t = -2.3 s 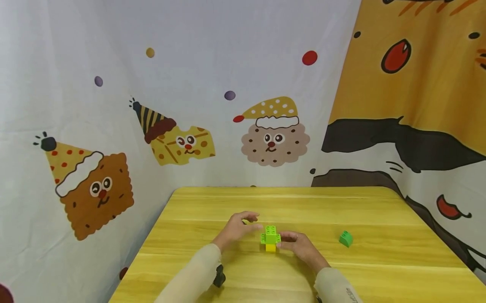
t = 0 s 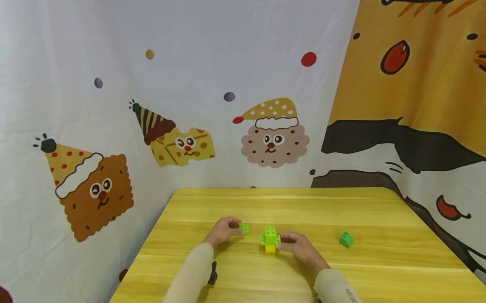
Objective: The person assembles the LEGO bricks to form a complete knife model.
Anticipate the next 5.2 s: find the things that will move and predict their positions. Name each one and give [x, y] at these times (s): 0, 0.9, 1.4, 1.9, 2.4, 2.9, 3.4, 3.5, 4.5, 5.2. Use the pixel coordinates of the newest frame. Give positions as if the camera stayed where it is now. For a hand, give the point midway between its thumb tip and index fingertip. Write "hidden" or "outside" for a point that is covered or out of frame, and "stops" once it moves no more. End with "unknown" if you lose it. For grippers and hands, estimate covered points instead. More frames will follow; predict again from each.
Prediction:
small lime green square brick: [244, 228] [244, 228] [244, 222] [246, 218] [248, 216] [252, 216] [258, 216] [258, 216] [266, 221] [269, 227]
left hand: [244, 228] [244, 230] [244, 223] [246, 219] [249, 217] [253, 216] [257, 216] [259, 216] [267, 223] [270, 229]

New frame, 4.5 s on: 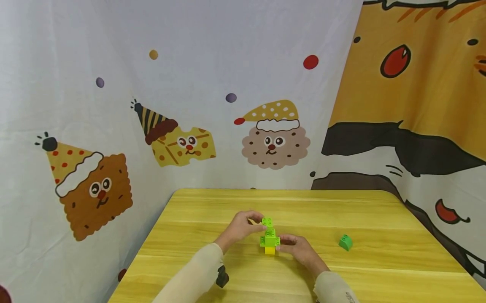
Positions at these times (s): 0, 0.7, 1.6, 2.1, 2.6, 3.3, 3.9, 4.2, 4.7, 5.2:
left hand: [268, 225] [271, 230] [272, 230] [273, 231] [273, 232] [273, 232] [270, 230] [265, 227] [262, 238] [265, 244]

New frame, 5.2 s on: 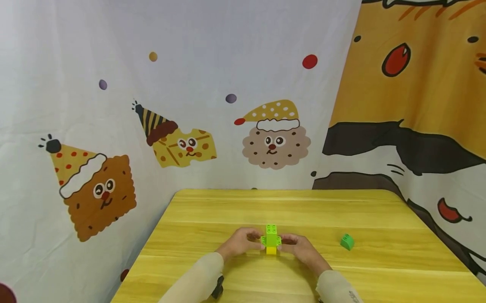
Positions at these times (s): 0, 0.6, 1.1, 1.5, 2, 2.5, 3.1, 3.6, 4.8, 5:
dark green curved brick: [347, 242] [347, 242] [347, 242] [347, 242] [347, 242] [347, 242] [346, 240] [346, 240] [311, 225] [302, 223]
right hand: [280, 243] [291, 234] [319, 217] [339, 217] [355, 224] [353, 235] [350, 238] [349, 240] [313, 225] [305, 222]

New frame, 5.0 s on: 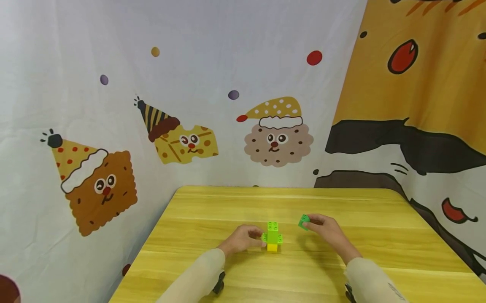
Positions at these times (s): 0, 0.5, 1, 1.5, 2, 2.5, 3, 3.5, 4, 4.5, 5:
dark green curved brick: [304, 221] [291, 215] [281, 217] [274, 218] stops
right hand: [306, 221] [294, 215] [282, 217] [275, 220] [273, 221] [272, 222] stops

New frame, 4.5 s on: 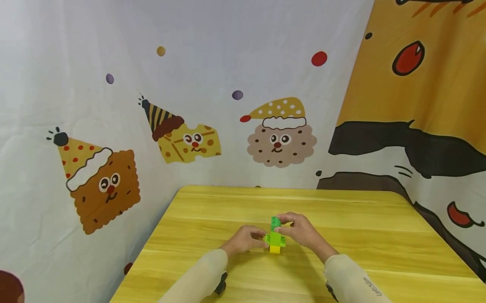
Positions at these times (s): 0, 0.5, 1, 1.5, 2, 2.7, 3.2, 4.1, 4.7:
small lime green square brick: [275, 233] [275, 233] [275, 233] [275, 233] [274, 233] [275, 230] [275, 226] [275, 222] [273, 223]
dark green curved brick: [276, 223] [276, 223] [276, 224] [275, 223] [275, 223] [275, 219] [274, 216] stops
left hand: [270, 241] [270, 241] [269, 242] [269, 241] [269, 240] [271, 234] [271, 231] [270, 228] [270, 233]

